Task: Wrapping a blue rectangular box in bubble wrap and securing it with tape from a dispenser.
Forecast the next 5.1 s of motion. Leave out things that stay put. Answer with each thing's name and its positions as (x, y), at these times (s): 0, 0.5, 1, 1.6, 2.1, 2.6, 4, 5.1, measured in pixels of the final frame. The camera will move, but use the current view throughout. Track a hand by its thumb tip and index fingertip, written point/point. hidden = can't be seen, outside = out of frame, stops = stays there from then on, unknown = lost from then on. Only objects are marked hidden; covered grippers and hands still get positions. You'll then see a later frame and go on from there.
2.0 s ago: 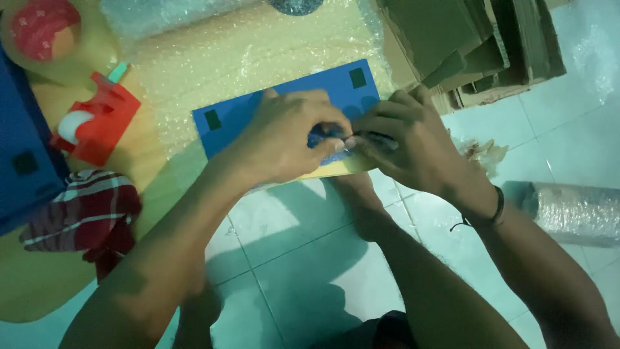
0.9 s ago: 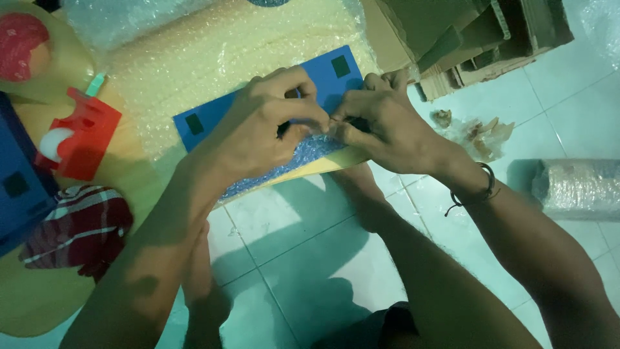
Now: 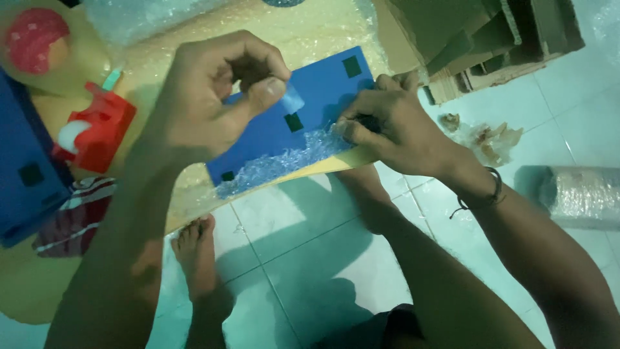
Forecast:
bubble wrap sheet: (266, 63) (248, 69) (251, 64) (242, 61) (253, 65) (259, 73) (247, 75) (247, 75)
red tape dispenser: (95, 129) (95, 129) (95, 129) (95, 129) (95, 129) (95, 129) (95, 129) (197, 151)
left hand: (281, 95)/(284, 80) (256, 246)/(255, 240) (236, 233)/(241, 229) (308, 197)/(304, 186) (246, 172)/(230, 155) (232, 178)/(221, 162) (207, 180)/(211, 162) (188, 170)/(189, 135)
right hand: (348, 130)/(347, 129) (344, 128)/(341, 122) (366, 123)/(359, 105) (379, 134)/(375, 119) (376, 119)/(371, 94) (391, 119)/(378, 87) (365, 138)/(371, 103) (229, 170)/(233, 148)

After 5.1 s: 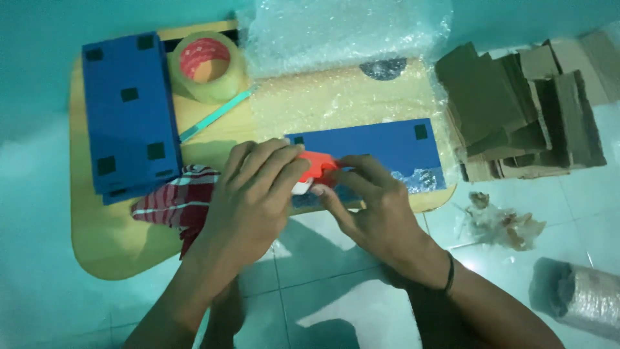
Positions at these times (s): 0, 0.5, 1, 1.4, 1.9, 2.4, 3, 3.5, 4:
red tape dispenser: (305, 173) (309, 182) (299, 190) (304, 197) (304, 198) (308, 200) (314, 206) (220, 136) (219, 127)
piece of clear tape: hidden hidden hidden hidden hidden hidden (356, 211) (370, 194) (358, 201)
left hand: (290, 185)/(305, 160) (292, 198)/(308, 169) (270, 206)/(289, 166) (283, 215)/(295, 171) (279, 214)/(296, 172) (284, 215)/(298, 173) (304, 222)/(303, 182) (220, 161)/(204, 119) (239, 147)/(224, 91)
right hand: (319, 193)/(325, 177) (330, 205)/(336, 202) (344, 218)/(356, 222) (351, 221)/(362, 223) (354, 223)/(360, 223) (354, 221)/(361, 221) (359, 221)/(367, 222) (392, 204)/(377, 201) (360, 216)/(360, 204)

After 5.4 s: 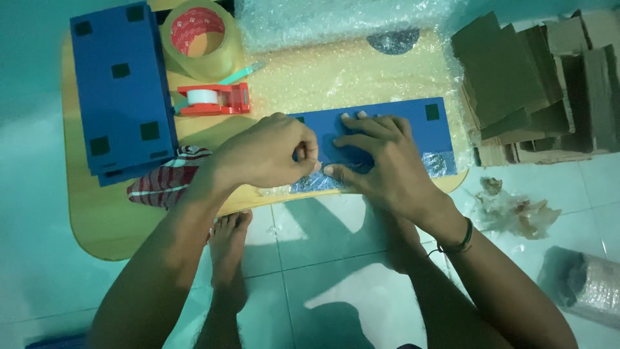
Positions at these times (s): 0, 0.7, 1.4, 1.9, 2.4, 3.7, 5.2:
red tape dispenser: (213, 100) (213, 100) (213, 100) (213, 100) (207, 99) (250, 133) (311, 179)
left hand: (307, 168)/(302, 170) (310, 162)/(304, 152) (309, 149)/(308, 145) (314, 147)/(305, 142) (244, 99)/(223, 81) (245, 160)/(229, 113) (285, 189)/(314, 155)
right hand: (329, 181)/(338, 146) (330, 184)/(339, 142) (323, 178)/(336, 134) (325, 178)/(338, 130) (329, 183)/(339, 132) (309, 214)/(313, 158) (338, 204)/(343, 198)

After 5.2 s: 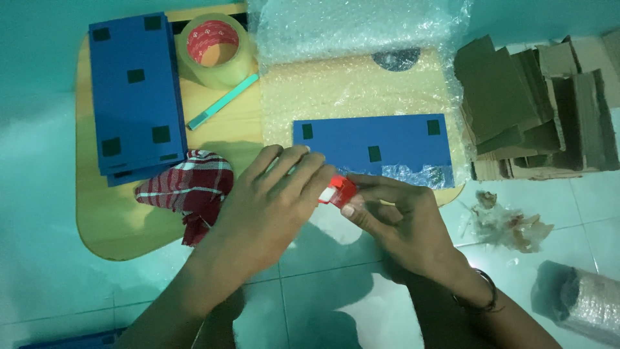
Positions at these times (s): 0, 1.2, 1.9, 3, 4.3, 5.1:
red tape dispenser: (322, 189) (322, 196) (322, 198) (307, 192) (229, 129) (229, 129)
piece of clear tape: hidden hidden (359, 218) (367, 196) (379, 195) (418, 176)
left hand: (295, 198)/(325, 167) (288, 202)/(311, 164) (289, 205)/(315, 169) (283, 208)/(301, 160) (371, 202)/(368, 201) (394, 182)/(391, 176)
right hand: (347, 215)/(351, 209) (362, 226)/(371, 225) (355, 229)/(368, 228) (408, 226)/(405, 223) (381, 227)/(365, 198) (404, 185)/(414, 155)

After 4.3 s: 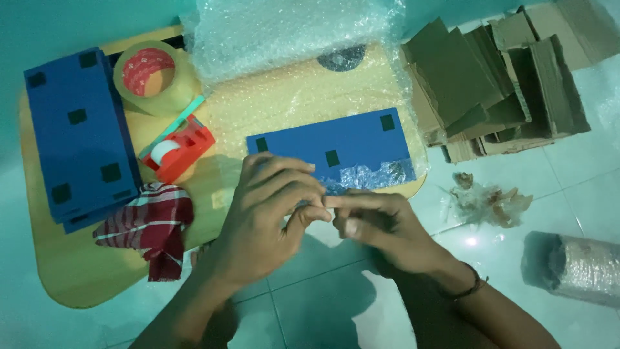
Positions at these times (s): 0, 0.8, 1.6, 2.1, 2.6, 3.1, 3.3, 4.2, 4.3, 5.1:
piece of clear tape: (328, 203) (370, 176) (364, 173) (361, 171) (362, 171) (357, 176) (347, 171) stops
left hand: (326, 210)/(322, 210) (355, 183)/(351, 177) (343, 166)/(346, 162) (345, 167)/(336, 145) (351, 167)/(341, 144) (347, 170)/(346, 144) (342, 142)/(335, 135) (275, 220)/(272, 198) (287, 234)/(280, 208) (269, 226)/(272, 199)
right hand: (347, 231)/(328, 203) (370, 182)/(377, 150) (367, 183)/(377, 152) (367, 185)/(378, 153) (369, 187)/(378, 155) (369, 188)/(377, 153) (372, 190)/(379, 154) (412, 174)/(414, 154) (392, 203)/(396, 193) (397, 212)/(406, 183)

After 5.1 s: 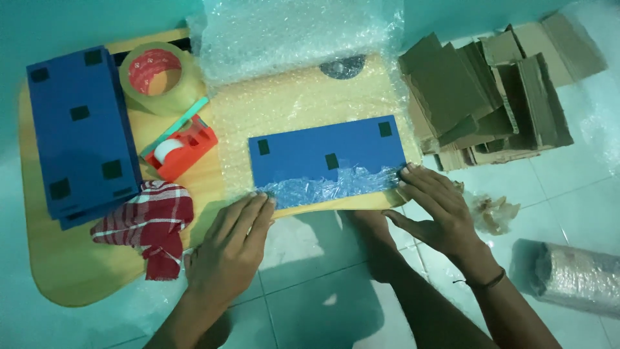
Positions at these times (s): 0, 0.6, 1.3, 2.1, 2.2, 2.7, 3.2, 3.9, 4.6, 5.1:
blue rectangular box with a pale face: (327, 162) (325, 184) (337, 196) (326, 162) (328, 170) (326, 179) stops
bubble wrap sheet: (310, 126) (312, 138) (314, 140) (315, 130) (316, 134) (318, 143) (318, 143) (316, 164) (318, 179) (317, 181)
left hand: (266, 226)/(270, 200) (256, 242)/(263, 221) (242, 239)/(248, 209) (247, 140)/(253, 129) (248, 148)/(256, 135) (250, 157)/(251, 137) (257, 81)/(245, 27) (224, 128)/(233, 135) (268, 225)/(267, 213) (264, 232)/(269, 217)
right hand: (390, 215)/(399, 186) (416, 229)/(407, 217) (453, 212)/(443, 201) (422, 135)/(408, 113) (419, 141)/(406, 122) (411, 146)/(403, 127) (363, 83)/(373, 41) (377, 107)/(367, 65) (402, 197)/(391, 188) (370, 226)/(367, 211)

